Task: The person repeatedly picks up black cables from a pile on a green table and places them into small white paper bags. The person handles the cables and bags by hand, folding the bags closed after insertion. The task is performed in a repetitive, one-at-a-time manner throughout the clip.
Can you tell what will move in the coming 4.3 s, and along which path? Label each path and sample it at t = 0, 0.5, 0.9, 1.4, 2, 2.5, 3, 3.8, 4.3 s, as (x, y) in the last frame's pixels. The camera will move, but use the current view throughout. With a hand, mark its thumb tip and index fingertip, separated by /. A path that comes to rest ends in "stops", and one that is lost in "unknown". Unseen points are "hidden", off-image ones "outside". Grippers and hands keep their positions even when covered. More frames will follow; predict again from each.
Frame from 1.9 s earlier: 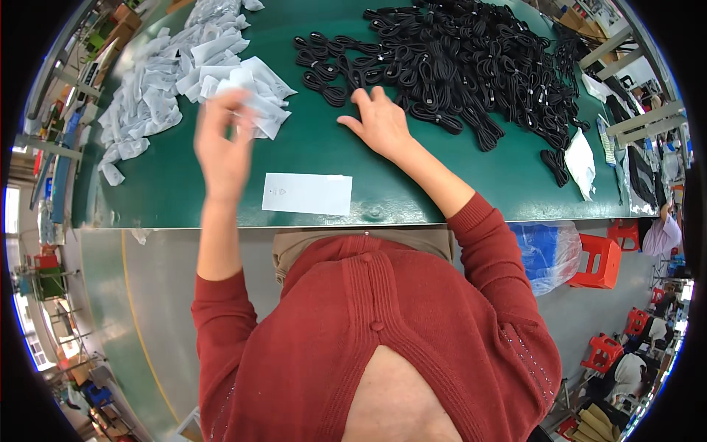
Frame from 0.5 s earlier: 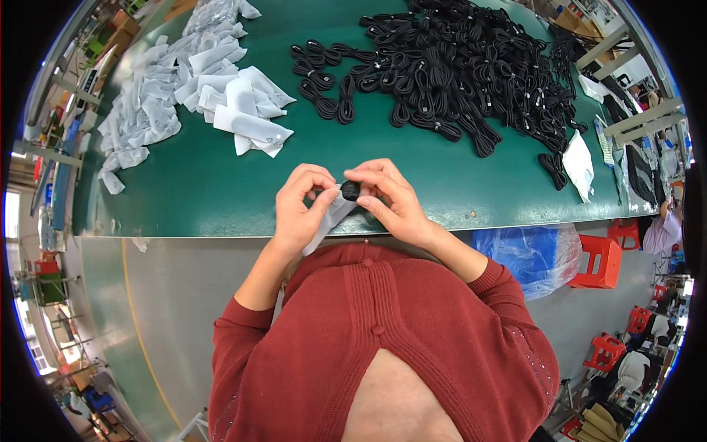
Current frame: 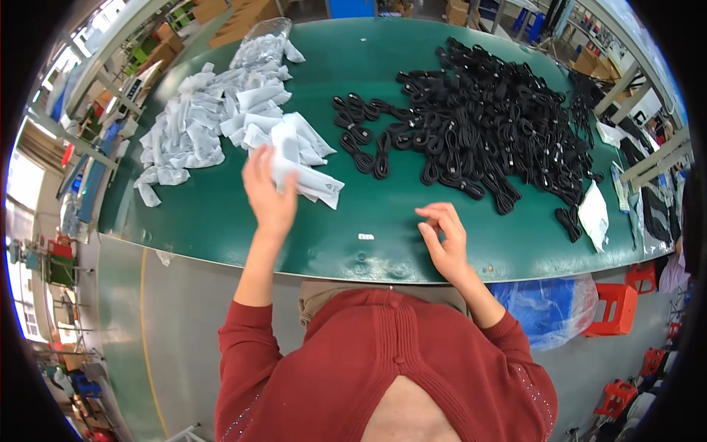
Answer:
small white bag: (285, 149) (276, 120) hidden hidden hidden hidden hidden hidden hidden
heap of white bagged cables: (283, 149) (266, 130) (244, 105) (228, 101) (222, 115) stops
large white packet of bags: (593, 215) (593, 215) (593, 215) (593, 215) (587, 211) (591, 164) (425, 220) (409, 221) (365, 214)
left hand: (295, 171)/(271, 147) (320, 146)/(317, 130) (278, 126)/(275, 113) (249, 133)/(245, 117) (338, 224)/(340, 205) (466, 223)/(473, 212) (396, 193)/(408, 187) (351, 193)/(374, 188) (398, 242)/(403, 213)
right hand: (421, 225)/(419, 211) (432, 223)/(433, 213) (439, 226)/(437, 220) (517, 199)/(520, 196) (591, 222)/(593, 226) (607, 154)/(606, 158) (451, 224)/(445, 217) (446, 216)/(444, 200) (421, 224)/(417, 200)

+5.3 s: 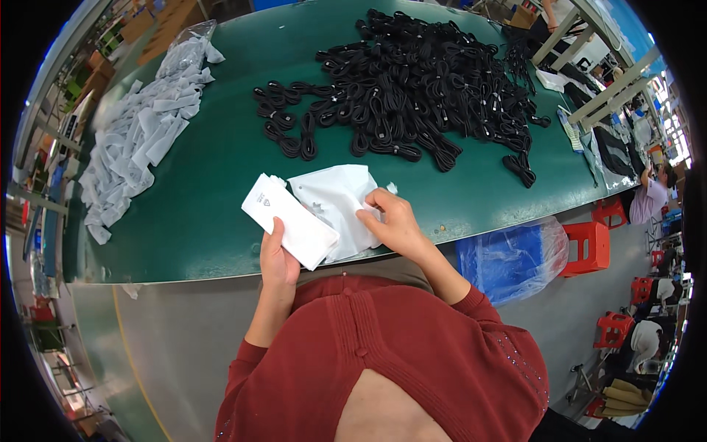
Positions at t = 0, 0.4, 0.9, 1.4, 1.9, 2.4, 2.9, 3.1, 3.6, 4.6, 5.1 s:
large white packet of bags: (338, 204) (372, 201) (556, 162) stops
stack of small white bags: (289, 221) (282, 223) (281, 220) (316, 202) (296, 196) (275, 214) stops
coiled black cable: (307, 137) (307, 137) (307, 137) (307, 137) (307, 137) (307, 137) (307, 137) (307, 137) (326, 144) (334, 216) (326, 218)
left hand: (275, 217)/(285, 202) (265, 220)/(276, 206) (265, 215)/(275, 203) (294, 195)/(302, 180) (270, 197)/(264, 178) (237, 234)/(250, 224) (269, 240)/(261, 203) (264, 247)/(258, 215) (308, 209)/(303, 201) (303, 213)/(300, 210) (303, 212)/(297, 211)
right hand: (355, 216)/(366, 204) (366, 206)/(368, 189) (553, 149)/(558, 162) (429, 161)/(419, 150) (337, 203)/(327, 185) (324, 220)/(301, 206) (319, 218)/(304, 190) (316, 209)/(306, 186) (332, 153)/(335, 138) (335, 204)/(327, 212) (326, 209)/(321, 211)

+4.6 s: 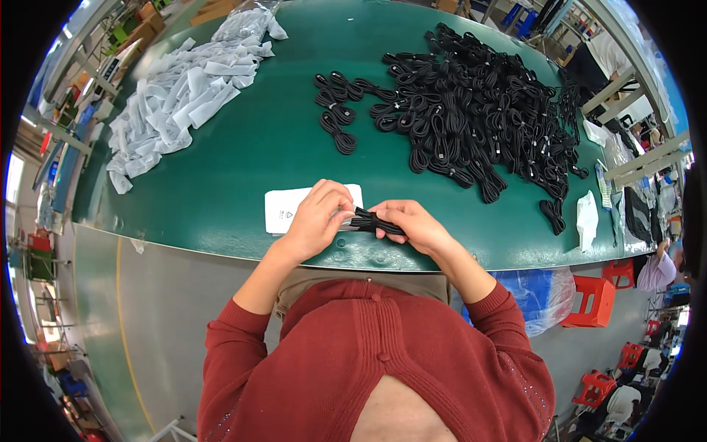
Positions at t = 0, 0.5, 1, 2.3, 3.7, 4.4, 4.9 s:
small white bag: (316, 208) (319, 206) (299, 146) (260, 118) stops
small white bag: hidden hidden hidden (324, 197) (236, 95) stops
left hand: (347, 213)/(345, 209) (347, 212)/(343, 210) (270, 112)/(276, 113) (351, 214)/(349, 211) (360, 208)/(355, 194) (359, 208)/(354, 194) (350, 209)/(347, 195)
right hand: (379, 211)/(368, 216) (369, 213)/(362, 214) (387, 158)/(398, 144) (400, 221)/(394, 215) (396, 191)/(398, 168) (399, 188)/(395, 166) (398, 190)/(392, 169)

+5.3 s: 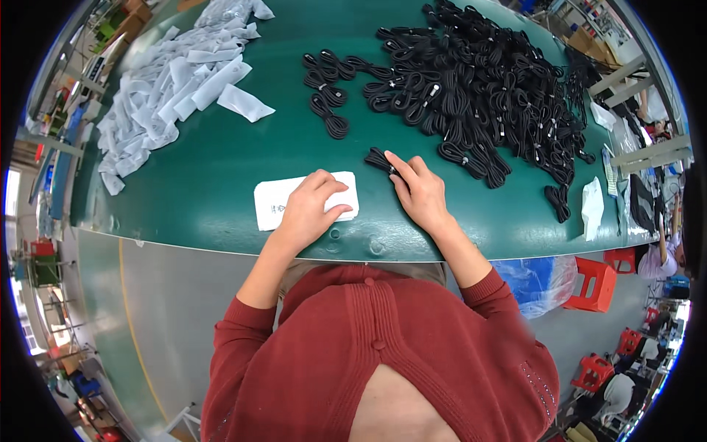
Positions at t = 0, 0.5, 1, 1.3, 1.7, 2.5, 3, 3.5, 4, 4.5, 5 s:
coiled black cable: (386, 164) (367, 189) (377, 213) (373, 197) (283, 83) hidden hidden hidden hidden hidden hidden
small white bag: (306, 199) (307, 199) (322, 194) (331, 198) (291, 112) (227, 115) stops
coiled black cable: (464, 159) (464, 159) (464, 159) (464, 159) (448, 163) (418, 170) (368, 195) (378, 219) (363, 190) (358, 177) (338, 174)
small white bag: hidden hidden hidden hidden hidden (307, 198) (307, 198) (317, 192) (323, 194) (320, 212) (324, 193)
left hand: (344, 201)/(343, 189) (337, 195)/(334, 193) (345, 204)/(345, 201) (340, 181)/(336, 180) (264, 89)/(268, 87) (333, 193)/(333, 180) (335, 197)/(333, 195) (347, 213)/(344, 208) (333, 182)/(327, 181) (335, 172)/(330, 174) (321, 147)/(332, 148)
right hand: (395, 177)/(389, 153) (384, 203)/(372, 179) (374, 206)/(368, 198) (367, 205)/(365, 179) (431, 160)/(434, 144) (423, 185)/(427, 171) (384, 208)/(374, 183) (375, 204)/(369, 204) (361, 202)/(370, 173) (355, 183)/(371, 169) (347, 187)/(351, 165)

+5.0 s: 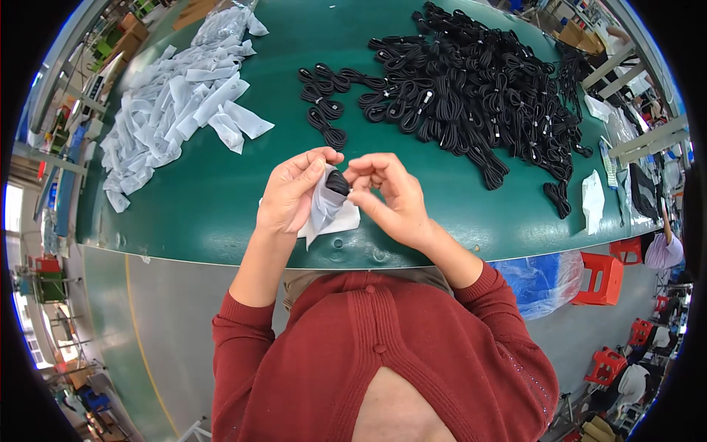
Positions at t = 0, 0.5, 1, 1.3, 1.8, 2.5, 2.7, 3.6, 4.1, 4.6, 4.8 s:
coiled black cable: (336, 186) (348, 236) (382, 213) (399, 201) hidden hidden hidden hidden hidden hidden hidden
small white bag: (324, 204) (345, 239) (398, 250) (383, 220) (389, 220) (229, 113) stops
coiled black cable: (489, 167) (489, 167) (489, 167) (489, 167) (489, 167) (469, 175) (434, 188) (376, 206) (368, 215) (339, 180) (269, 98)
small white bag: hidden hidden hidden hidden hidden (308, 211) (308, 211) (309, 211) (319, 211) (326, 195) (293, 105)
left hand: (318, 161)/(329, 161) (327, 168)/(344, 171) (386, 257)/(394, 231) (382, 230)/(380, 207) (386, 237)/(393, 207) (344, 215)/(341, 200) (346, 213)/(342, 208) (340, 208)/(336, 205) (342, 209)/(340, 207) (319, 165)/(316, 164) (247, 110)/(253, 108)
right hand: (346, 198)/(348, 176) (357, 190)/(353, 188) (386, 171)/(385, 166) (424, 185)/(419, 173) (402, 203)/(400, 200) (470, 183)/(476, 173) (446, 197)/(445, 191) (384, 215)/(381, 195) (379, 221)/(373, 205) (371, 202)/(369, 171) (446, 152)/(446, 139)

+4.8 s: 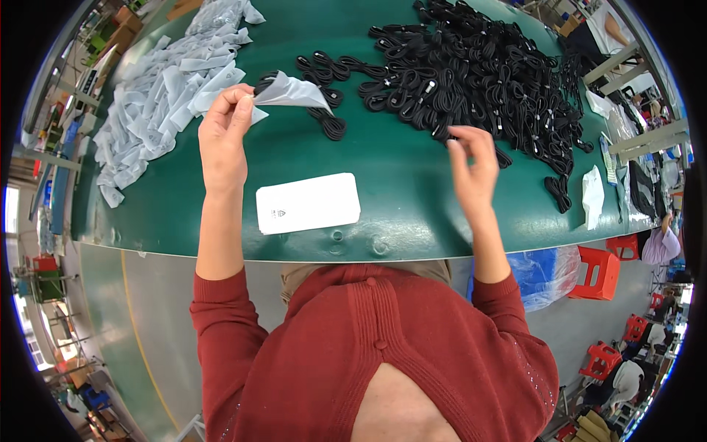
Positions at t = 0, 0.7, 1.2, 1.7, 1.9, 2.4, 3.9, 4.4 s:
small white bag: (294, 93) (197, 95) (195, 128) stops
coiled black cable: hidden (483, 154) (436, 173) (374, 209) (378, 212) (367, 201) hidden hidden
small white bag: hidden (308, 202) (308, 203) (312, 201) (317, 202) (319, 198) (241, 116) (241, 116)
coiled black cable: hidden hidden hidden (451, 156) (451, 156) (451, 156) (423, 174) (371, 199)
left hand: (245, 97)/(252, 95) (183, 78)/(177, 74) (346, 203)/(343, 199) (338, 196)/(337, 195) (342, 201)/(341, 199) (339, 193)/(335, 191) (343, 202)/(341, 195) (336, 193)/(332, 190)
right hand: (450, 144)/(451, 131) (482, 168)/(492, 154) (440, 192)/(437, 181) (392, 220)/(384, 203) (389, 219)/(380, 209) (368, 209)/(361, 194) (428, 190)/(430, 168) (388, 209)/(377, 190)

